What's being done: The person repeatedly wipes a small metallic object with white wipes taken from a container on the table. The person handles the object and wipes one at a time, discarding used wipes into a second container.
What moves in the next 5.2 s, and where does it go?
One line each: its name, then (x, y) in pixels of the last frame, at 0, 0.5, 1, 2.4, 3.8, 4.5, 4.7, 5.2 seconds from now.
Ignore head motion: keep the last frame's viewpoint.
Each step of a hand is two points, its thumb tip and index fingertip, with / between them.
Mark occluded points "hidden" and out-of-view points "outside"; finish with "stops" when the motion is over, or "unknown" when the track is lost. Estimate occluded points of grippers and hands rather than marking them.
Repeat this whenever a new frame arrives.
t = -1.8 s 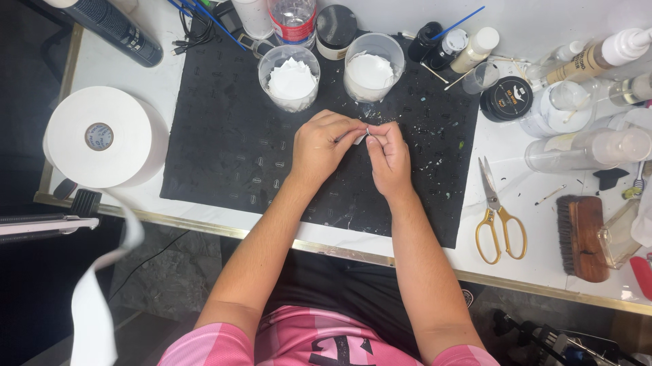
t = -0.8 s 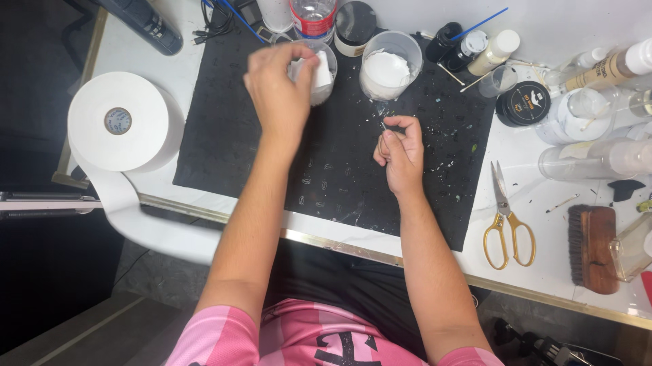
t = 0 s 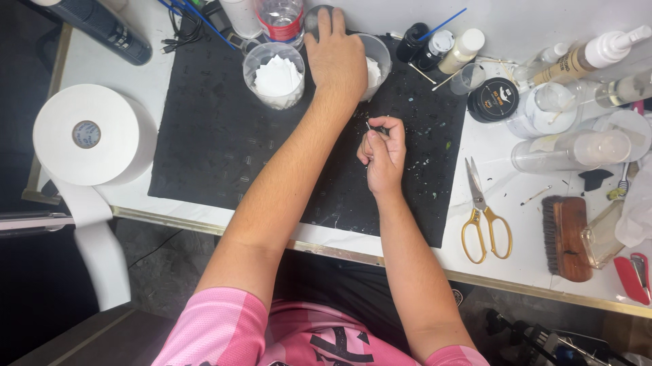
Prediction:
small thin metal piece: (368, 125) (386, 121) (370, 131) (368, 132) (371, 129) (383, 127) (377, 129) (372, 131)
white wipe: hidden (369, 63) (360, 132) (358, 134) (280, 80) stops
white wipe: hidden hidden hidden hidden hidden (381, 59) (360, 130) (355, 134)
left hand: (353, 61)/(347, 44) (363, 78)/(359, 69) (351, 137)/(350, 133) (361, 132)/(362, 120) (357, 76)/(351, 58) (365, 72)/(359, 65) (354, 128)/(348, 125) (361, 146)/(360, 122)
right hand: (372, 131)/(373, 124) (387, 129)/(390, 111) (372, 135)/(374, 113) (372, 133)/(368, 128) (374, 134)/(378, 130) (386, 132)/(391, 117) (381, 134)/(384, 111) (375, 136)/(371, 129)

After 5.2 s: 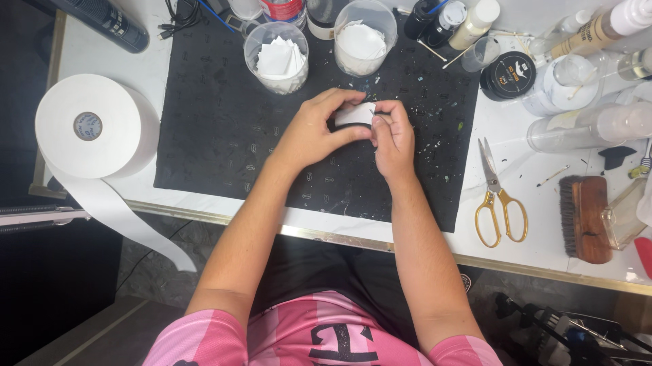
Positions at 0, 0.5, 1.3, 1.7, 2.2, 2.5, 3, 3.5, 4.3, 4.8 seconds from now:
small thin metal piece: (374, 113) (370, 119) (370, 108) (370, 110) (370, 113) (376, 110) (388, 110) (375, 117) stops
white wipe: (356, 115) (361, 119) (266, 54) (291, 61) (283, 64) stops
white wipe: hidden hidden hidden hidden hidden hidden (374, 36) (360, 116) (354, 122) (366, 116)
left hand: (362, 128)/(361, 103) (359, 119)/(361, 107) (272, 46)/(253, 30) (290, 59)/(278, 49) (306, 39)/(292, 27) (353, 36)/(348, 28) (356, 35)/(351, 27) (351, 109)/(350, 109) (364, 116)/(363, 104) (363, 118)/(362, 110)
right hand: (377, 117)/(373, 111) (373, 121)/(370, 118) (372, 115)/(370, 109) (369, 116)/(369, 112) (371, 118)/(370, 115) (376, 117)/(375, 113) (390, 114)/(388, 112) (377, 121)/(380, 101) (375, 120)/(374, 112) (375, 121)/(375, 116)

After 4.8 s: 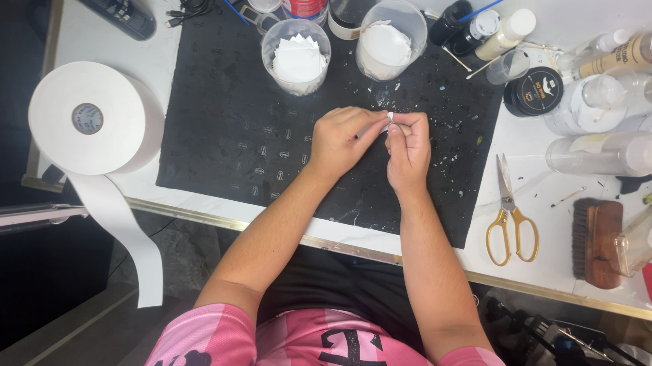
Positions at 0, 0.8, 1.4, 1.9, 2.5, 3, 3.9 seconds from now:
white wipe: (387, 121) (302, 61) (297, 60) (297, 60) (297, 60) (297, 60) hidden
white wipe: hidden hidden hidden hidden (372, 129) (372, 123) (318, 65)
left hand: (384, 123)/(383, 115) (301, 52)/(294, 44) (387, 38)/(378, 29) (392, 37)/(381, 24) (374, 122)/(372, 123) (377, 121)/(376, 110) (311, 64)/(310, 58)

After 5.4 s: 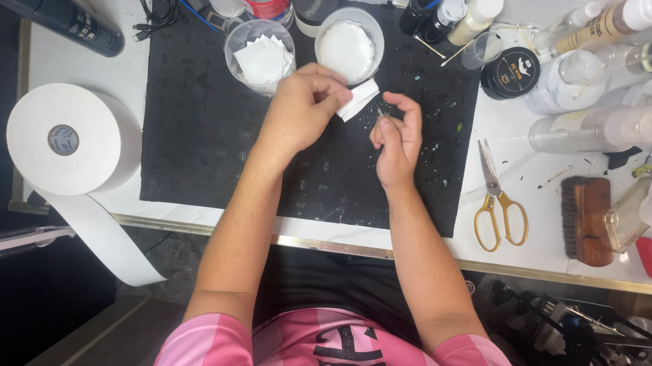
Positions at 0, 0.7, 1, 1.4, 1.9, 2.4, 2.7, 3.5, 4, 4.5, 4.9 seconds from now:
small thin metal piece: (380, 113) (372, 120) (369, 117) (373, 117) (364, 116) (364, 117) (362, 116) (368, 115) (371, 115) (367, 127) (370, 125)
white wipe: (358, 100) (347, 114) (344, 119) (355, 131) (262, 55) (262, 61) stops
left hand: (347, 95)/(346, 93) (362, 129)/(354, 104) (358, 118)/(356, 104) (358, 131)/(363, 115) (257, 46)/(251, 38) (300, 47)/(289, 33) (335, 42)/(330, 33) (332, 47)/(329, 33) (337, 36)/(332, 28) (345, 114)/(344, 127) (354, 130)/(336, 99)
right hand: (386, 119)/(389, 96) (374, 122)/(369, 112) (371, 120)/(368, 115) (377, 119)/(369, 113) (371, 121)/(367, 108) (371, 122)/(368, 111) (370, 122)/(367, 110) (376, 121)/(374, 111) (377, 119)/(376, 109) (369, 132)/(370, 107) (371, 126)/(367, 120)

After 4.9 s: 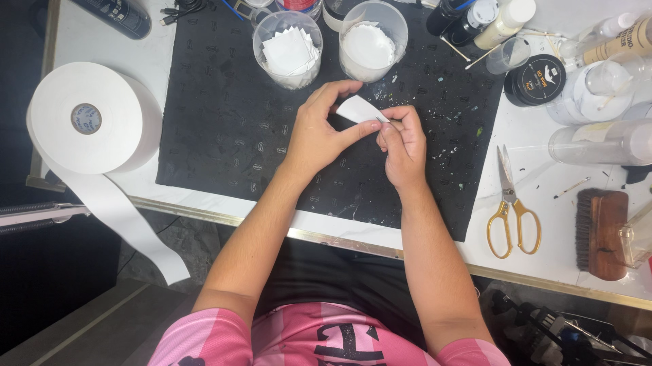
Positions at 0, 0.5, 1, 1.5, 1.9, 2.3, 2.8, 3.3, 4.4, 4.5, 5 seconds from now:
white wipe: (361, 111) (356, 120) (357, 117) (365, 120) (373, 124) (282, 42) (288, 51) stops
left hand: (372, 125)/(355, 92) (366, 119)/(365, 106) (367, 115)/(368, 103) (372, 121)/(374, 106) (371, 123)/(376, 107) (291, 33)/(278, 27) (277, 35)/(260, 27) (362, 17)/(362, 6) (363, 40)/(362, 16) (361, 31)/(361, 12) (360, 24)/(358, 8)
right hand: (386, 123)/(383, 117) (385, 124)/(373, 116) (383, 123)/(374, 114) (385, 120)/(376, 114) (389, 116)/(381, 106) (382, 119)/(377, 102) (382, 121)/(378, 106) (385, 122)/(381, 109) (392, 120)/(391, 108) stops

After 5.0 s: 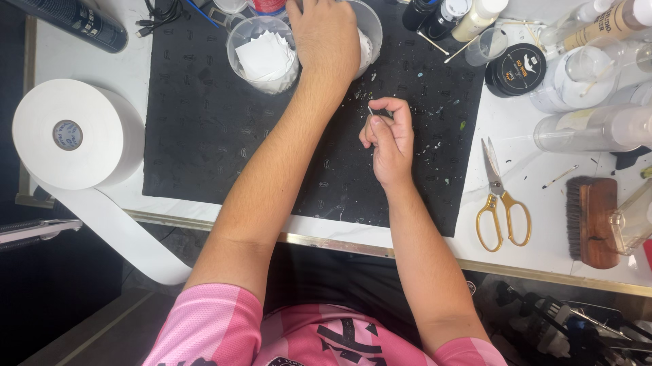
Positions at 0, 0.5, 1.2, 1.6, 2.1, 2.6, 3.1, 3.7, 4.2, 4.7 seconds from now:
white wipe: hidden hidden (361, 100) (356, 106) (355, 112) (362, 115) (368, 120) (273, 56) (265, 47) (262, 50)
left hand: (337, 23)/(334, 6) (341, 24)/(338, 12) (354, 106)/(364, 101) (344, 104)/(354, 82) (362, 110)/(363, 100) (362, 117)/(362, 106) (364, 123)/(367, 108) (265, 54)/(259, 45) (263, 46)/(244, 29) (342, 21)/(342, 11)

